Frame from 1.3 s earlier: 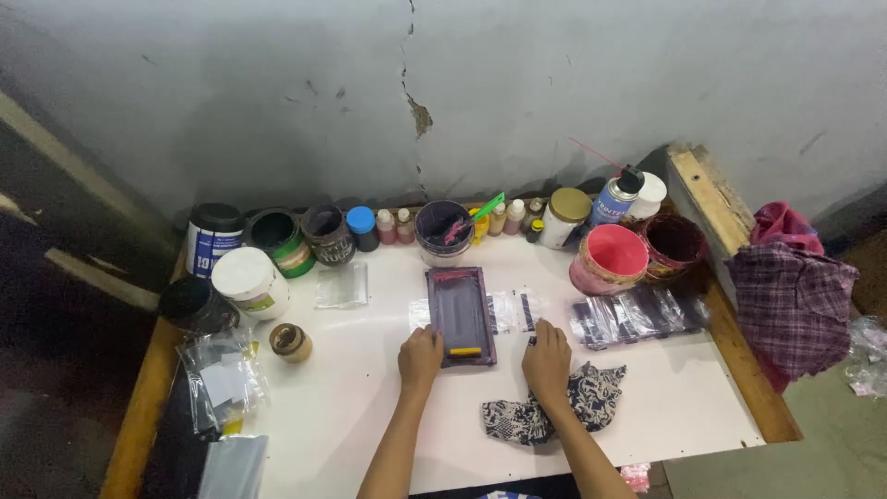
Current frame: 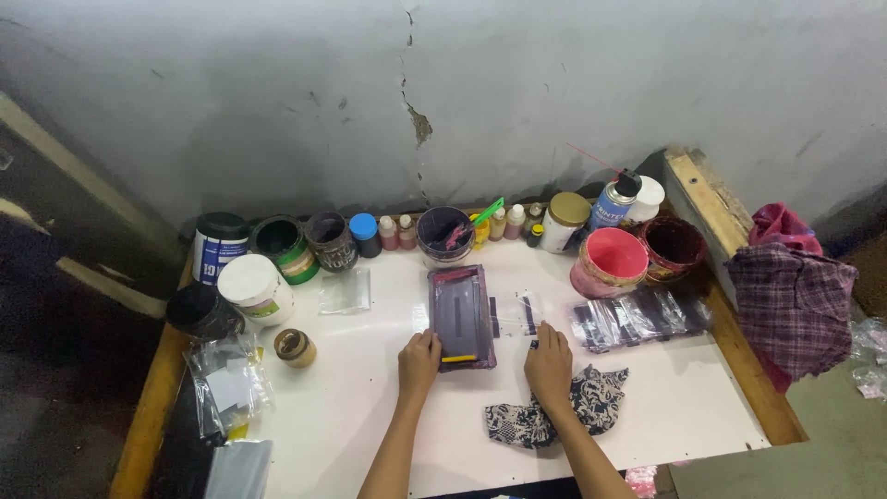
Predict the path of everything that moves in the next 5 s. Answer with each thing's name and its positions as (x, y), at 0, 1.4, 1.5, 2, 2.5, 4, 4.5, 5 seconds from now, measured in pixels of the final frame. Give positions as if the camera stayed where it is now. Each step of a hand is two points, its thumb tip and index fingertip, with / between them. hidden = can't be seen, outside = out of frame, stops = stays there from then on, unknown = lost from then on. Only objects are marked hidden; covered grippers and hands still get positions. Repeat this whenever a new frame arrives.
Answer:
purple screen-printing frame: (462, 317) (436, 325) stops
yellow squeegee: (459, 358) (459, 358) (459, 358) (459, 358) (459, 358) (400, 301) (409, 346) (390, 306)
black and white patterned cloth: (557, 412) (557, 412) (557, 412) (557, 412) (550, 404) (521, 406) stops
left hand: (435, 335)/(432, 334) (412, 341)/(406, 337) (411, 341)/(401, 334) (445, 386)/(406, 323) (454, 380)/(406, 321) (450, 371)/(406, 325) stops
right hand: (537, 350)/(541, 325) (539, 352)/(548, 322) (540, 351)/(548, 322) (534, 347)/(543, 333) (514, 366)/(522, 351) (440, 307)/(432, 302) (438, 381)/(442, 354) (432, 310)/(426, 306)

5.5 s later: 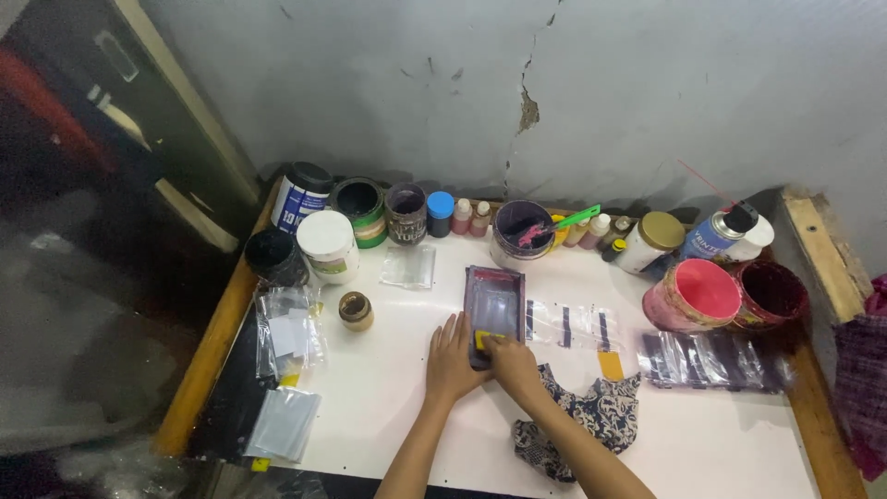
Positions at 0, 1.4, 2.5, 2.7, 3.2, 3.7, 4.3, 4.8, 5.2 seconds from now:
yellow squeegee: (486, 340) (491, 333) (489, 334) (489, 334) (489, 334) (499, 309) (491, 313) (491, 347) (501, 286)
left hand: (498, 372)/(468, 315) (505, 372)/(468, 313) (502, 378)/(469, 316) (483, 377)/(465, 304) (462, 337)/(474, 293) (471, 339)/(477, 296) (463, 345)/(475, 294) (467, 356)/(476, 295) (465, 346)/(479, 293)
right hand: (490, 352)/(485, 344) (497, 338)/(487, 337) (494, 349)/(487, 335) (494, 342)/(486, 333) (494, 341)/(486, 331) (506, 314)/(499, 313) (496, 320)/(490, 310) (495, 357)/(485, 352) (501, 289)/(493, 284)

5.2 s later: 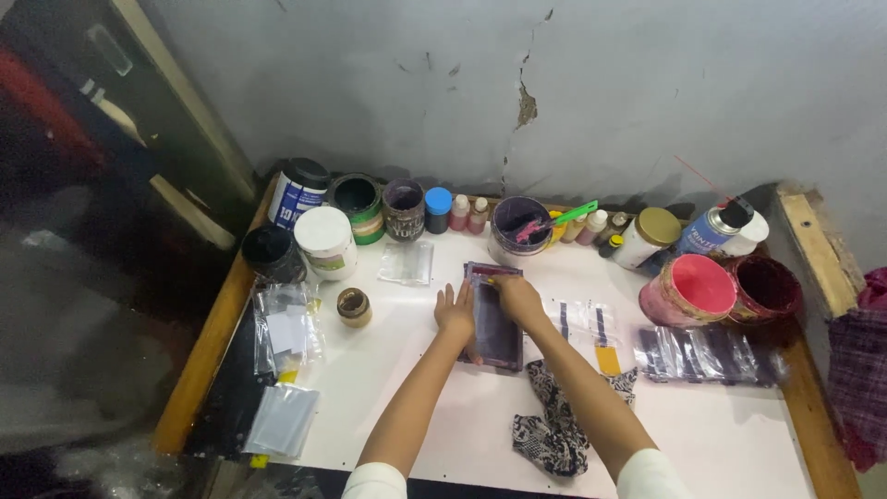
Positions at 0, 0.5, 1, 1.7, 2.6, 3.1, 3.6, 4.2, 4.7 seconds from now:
yellow squeegee: (496, 281) (486, 320) (490, 328) (481, 293) (490, 283) (484, 322) (483, 342) (390, 392) (390, 392)
left hand: (461, 342)/(474, 289) (456, 343)/(471, 290) (458, 347)/(470, 288) (464, 347)/(468, 286) (454, 349)/(466, 287) (460, 337)/(466, 286) (457, 343)/(466, 285) (477, 370)/(461, 287) (479, 313)/(456, 289)
right hand: (496, 285)/(489, 279) (493, 327)/(482, 316) (495, 336)/(487, 336) (483, 298)/(477, 289) (492, 285)/(487, 281) (493, 330)/(478, 320) (490, 349)/(478, 340) (521, 355)/(517, 332) (598, 360)/(608, 339)

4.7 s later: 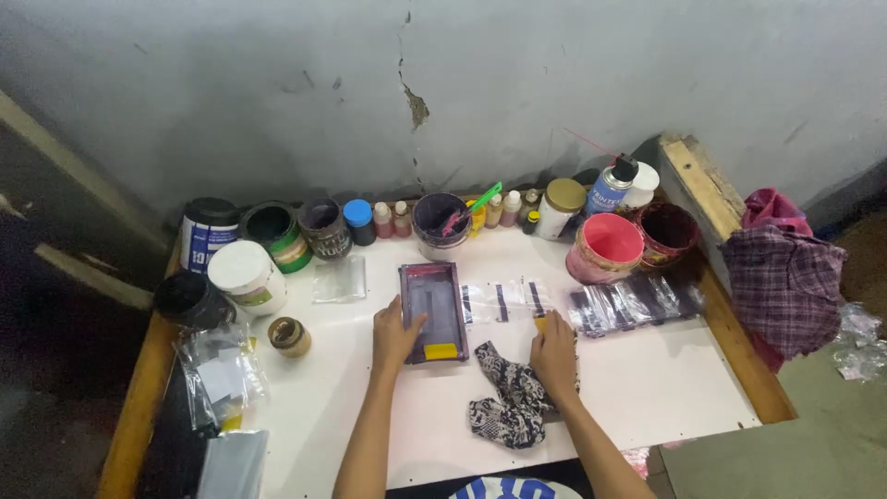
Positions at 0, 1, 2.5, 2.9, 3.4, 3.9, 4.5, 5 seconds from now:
purple screen-printing frame: (432, 313) (432, 310) (314, 369) (304, 372) (326, 347) stops
clear plastic strip with dark stripes: (484, 302) (484, 302) (484, 302) (484, 302) (484, 302) (485, 306) (496, 284) (613, 296)
left hand: (423, 314)/(398, 297) (406, 312)/(399, 306) (299, 387)/(283, 380) (296, 386)/(270, 389) (417, 322)/(406, 312) (421, 303)/(420, 300) (437, 288)/(436, 284) (546, 297)/(536, 285)
right hand: (543, 332)/(548, 311) (538, 329)/(551, 308) (371, 395)/(371, 372) (357, 394)/(360, 373) (531, 287)/(530, 278) (550, 287)/(548, 285) (568, 283)/(567, 276) (683, 280)/(681, 270)

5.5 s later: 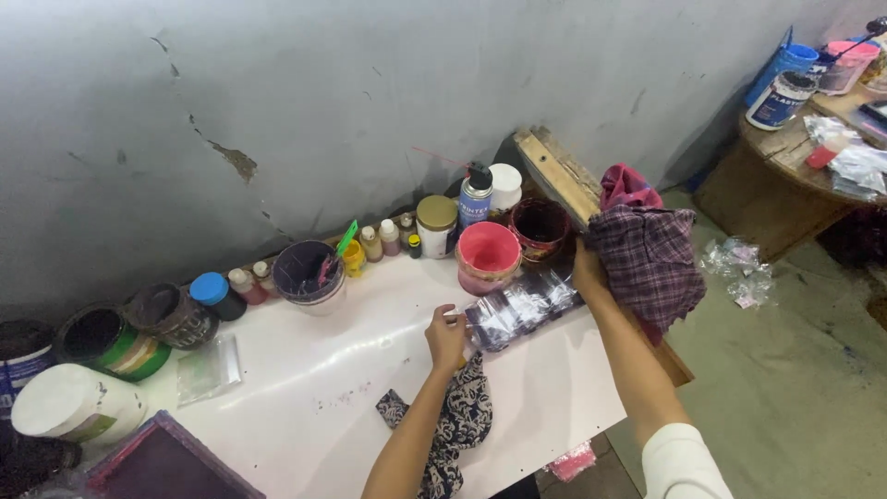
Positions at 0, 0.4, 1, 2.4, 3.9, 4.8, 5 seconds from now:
black and white patterned cloth: (453, 416) (453, 416) (453, 416) (453, 416) (416, 447) stops
left hand: (464, 316)/(455, 308) (467, 320)/(459, 309) (464, 317)/(453, 306) (531, 337)/(513, 322) (407, 423)/(409, 417) (402, 427)/(388, 413) (402, 427)/(393, 417)
right hand: (576, 251)/(577, 239) (587, 260)/(582, 246) (579, 271)/(572, 256) (561, 302)/(545, 293) (413, 409)/(414, 412) stops

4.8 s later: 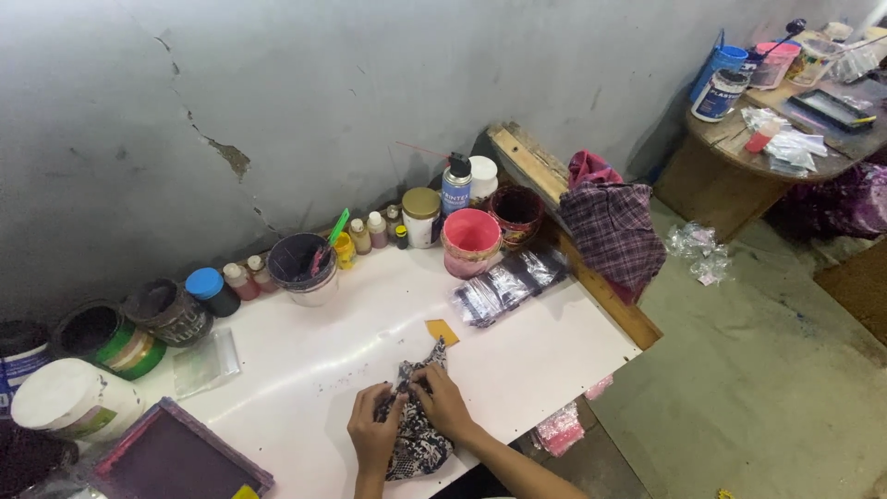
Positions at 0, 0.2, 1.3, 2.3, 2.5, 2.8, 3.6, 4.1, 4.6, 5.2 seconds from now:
black and white patterned cloth: (413, 424) (415, 425) (405, 437) (399, 415) (393, 422) (390, 443) (381, 443) (357, 400) (377, 423) (373, 380)
left hand: (406, 398)/(391, 386) (405, 398)/(396, 389) (389, 392)/(385, 385) (355, 398)/(358, 387) (356, 398)/(355, 386) (348, 403)/(346, 391) (327, 413)/(335, 404) (308, 423)/(311, 412) stops
right hand: (411, 384)/(412, 381) (412, 382)/(414, 381) (409, 409)/(401, 383) (401, 356)/(400, 335) (369, 374)/(363, 349) (344, 420)/(328, 403) (334, 412)/(330, 386) (314, 367)/(308, 343) (336, 415)/(319, 404) (340, 332)/(339, 306)

